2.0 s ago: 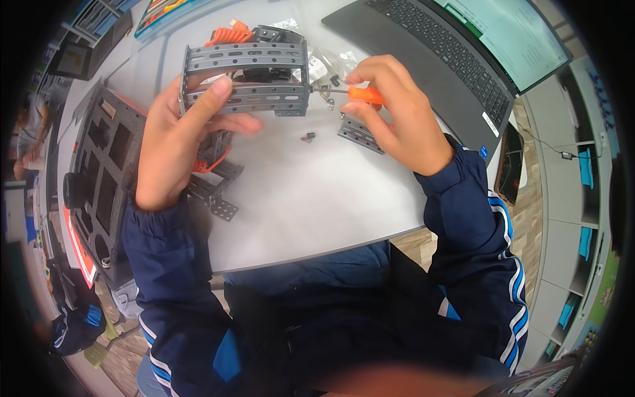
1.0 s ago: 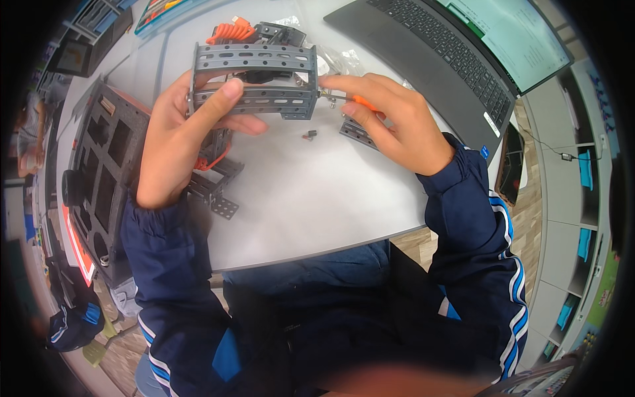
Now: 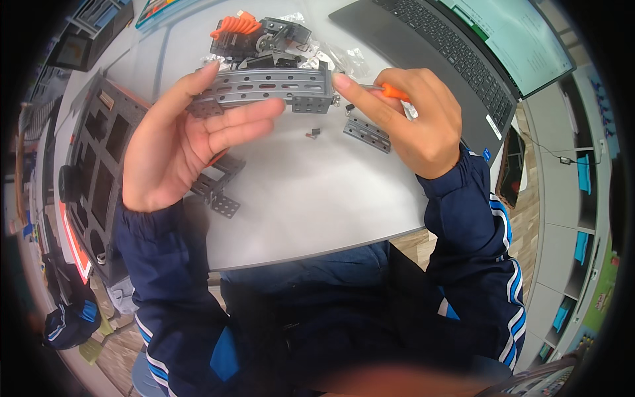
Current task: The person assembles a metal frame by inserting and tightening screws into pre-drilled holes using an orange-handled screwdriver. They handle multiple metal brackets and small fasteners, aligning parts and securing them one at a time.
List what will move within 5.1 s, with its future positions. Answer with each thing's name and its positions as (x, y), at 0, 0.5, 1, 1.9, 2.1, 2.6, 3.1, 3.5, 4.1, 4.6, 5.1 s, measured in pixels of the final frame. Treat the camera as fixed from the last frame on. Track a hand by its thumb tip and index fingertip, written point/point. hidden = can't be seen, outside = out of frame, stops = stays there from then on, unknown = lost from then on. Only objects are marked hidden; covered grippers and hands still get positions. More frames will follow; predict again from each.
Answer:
gray perforated metal frame: (263, 86) (272, 85) (271, 80) (262, 107) (241, 104) (288, 124) (286, 119) (269, 105) (262, 93) stops
orange-handled screwdriver: (388, 90) (400, 89) (401, 87) (388, 94) (404, 86) (390, 104) (402, 116) (402, 110) (386, 106) (394, 101) (394, 96)
left hand: (197, 61)/(257, 70) (207, 66)/(271, 79) (243, 87)/(234, 50) (226, 66)/(234, 87) (198, 56)/(224, 101) (262, 85)/(255, 101) (256, 69)/(266, 95) (228, 57)/(252, 94) (216, 55)/(244, 85) (214, 51)/(231, 87) (214, 54)/(227, 104)
right hand: (384, 97)/(334, 80) (394, 99)/(350, 76) (400, 98)/(354, 69) (389, 105)/(340, 86) (390, 94)/(349, 72) (360, 98)/(349, 116) (356, 110)/(357, 98) (367, 98)/(366, 87) (384, 103)/(373, 96) (378, 99)/(371, 91) (366, 94)/(368, 82)

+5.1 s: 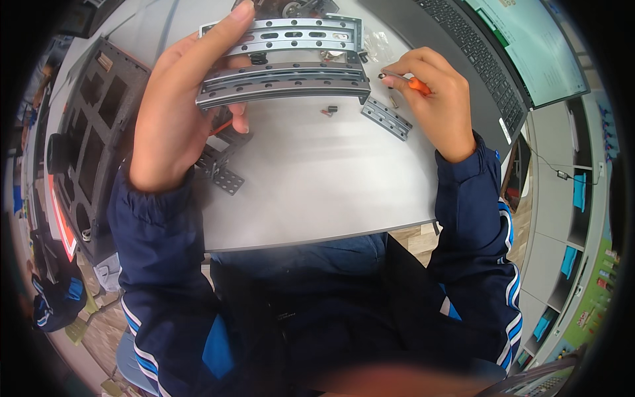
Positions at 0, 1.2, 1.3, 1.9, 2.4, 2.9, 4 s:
gray perforated metal frame: (284, 60) (284, 60) (284, 61) (285, 61) (284, 61) (284, 60) (287, 72)
orange-handled screwdriver: (415, 84) (411, 89) (412, 89) (414, 86) (415, 86) (414, 82) (421, 72)
left hand: (237, 10)/(242, 67) (238, 10)/(243, 70) (237, 9)/(243, 70) (235, 12)/(244, 68) (236, 9)/(245, 67) (235, 11)/(242, 71) (256, 20)/(257, 63)
right hand: (386, 79)/(389, 67) (389, 82)/(397, 77) (389, 80)/(397, 76) (389, 77)/(393, 74) (389, 78)/(394, 70) (387, 73)/(397, 69) (391, 66)/(388, 60)

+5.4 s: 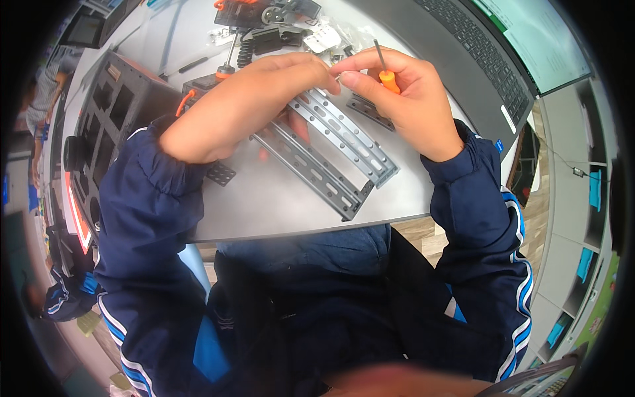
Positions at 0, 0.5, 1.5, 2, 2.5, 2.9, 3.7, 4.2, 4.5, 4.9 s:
gray perforated metal frame: (322, 149) (318, 133) (292, 101) (261, 41) (241, 53) (247, 61) (251, 69) stops
orange-handled screwdriver: (388, 78) (381, 76) (403, 61) (379, 24) (354, 48) (363, 45) (369, 62) (371, 65) stops
left hand: (327, 77)/(334, 92) (314, 72)/(319, 90) (285, 21)/(295, 53) (198, 1)/(238, 18) (176, 5)/(222, 27) (188, 10)/(224, 32) (192, 18)/(222, 36) (188, 20)/(221, 38) (191, 18)/(223, 38) (195, 19)/(225, 39)
right hand: (344, 80)/(332, 73) (346, 75)/(346, 68) (371, 52)/(373, 50) (351, 29)/(344, 35) (348, 45)/(331, 38) (359, 43)/(343, 47) (357, 42)/(342, 63) (360, 40)/(348, 65) (359, 37)/(353, 71) (354, 39)/(348, 75)

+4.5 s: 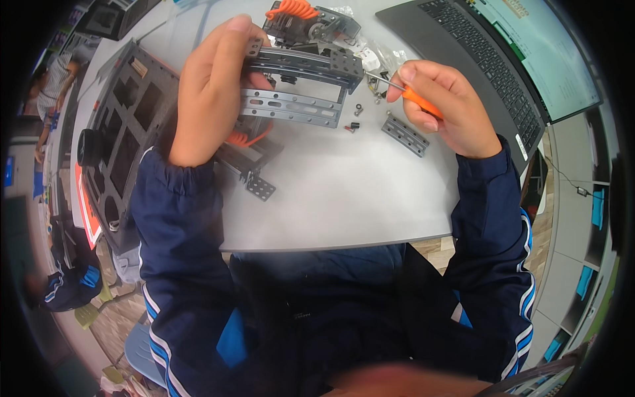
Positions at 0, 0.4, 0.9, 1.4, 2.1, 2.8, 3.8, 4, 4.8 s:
gray perforated metal frame: (299, 84) (299, 86) (295, 86) (291, 97) (284, 82) (277, 90) (281, 79) stops
orange-handled screwdriver: (411, 95) (409, 98) (405, 101) (406, 98) (401, 101) (403, 138) (392, 91) (396, 93) (401, 89)
left hand: (241, 23)/(269, 49) (246, 25)/(271, 50) (307, 66)/(270, 58) (308, 64)/(276, 67) (299, 72)/(259, 59) (283, 87)/(232, 67) (294, 58)/(264, 56) stops
right hand: (403, 67)/(392, 98) (398, 68)/(387, 101) (390, 96)/(386, 119) (398, 95)/(390, 83) (379, 105)/(373, 103) (397, 120)/(392, 160) (382, 95)/(385, 88) (383, 94)/(396, 88) (385, 90)/(401, 85)

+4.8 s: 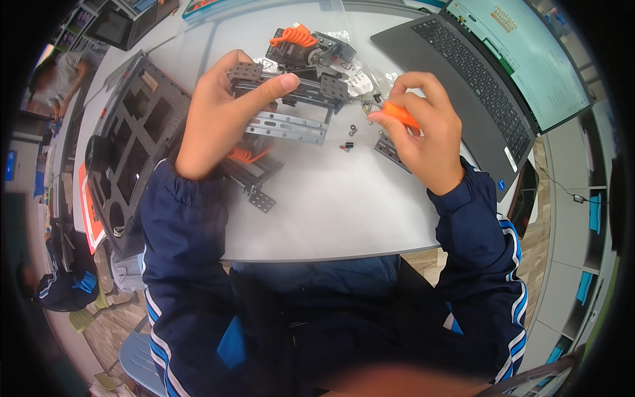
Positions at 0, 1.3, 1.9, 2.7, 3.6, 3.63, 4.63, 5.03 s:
orange-handled screwdriver: (392, 110) (387, 101) (386, 105) (404, 113) (390, 119) (390, 119) (391, 127) (401, 121)
right hand: (377, 111)/(392, 106) (380, 110)/(385, 99) (376, 113)/(383, 102) (371, 108)/(375, 105) (387, 105)/(374, 116) (388, 104)/(374, 115) (375, 118)/(367, 123) (382, 117)/(381, 107)

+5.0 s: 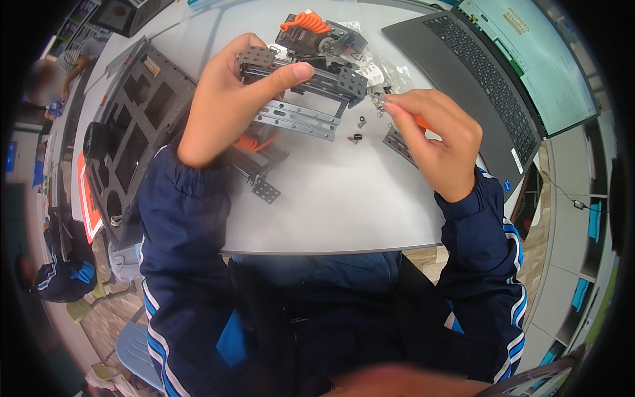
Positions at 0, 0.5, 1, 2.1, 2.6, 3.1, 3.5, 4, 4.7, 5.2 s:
orange-handled screwdriver: (413, 115) (416, 115) (409, 101) (407, 107) (408, 100) (405, 104) (404, 107) (406, 119) (402, 101) (408, 103)
left hand: (310, 70)/(278, 73) (308, 74)/(275, 72) (305, 72)/(266, 67) (310, 67)/(279, 70) (310, 66)/(278, 72) (303, 63)/(275, 69) (307, 64)/(276, 71) (311, 76)/(280, 73) (308, 71)/(274, 74) (313, 73)/(280, 75)
right hand: (393, 110)/(392, 100) (397, 109)/(399, 101) (397, 101)/(401, 91) (391, 104)/(401, 89) (394, 101)/(387, 83) (401, 96)/(390, 96) (403, 94)/(389, 98) (401, 99)/(384, 112) (391, 108)/(393, 97) (389, 107)/(389, 80)

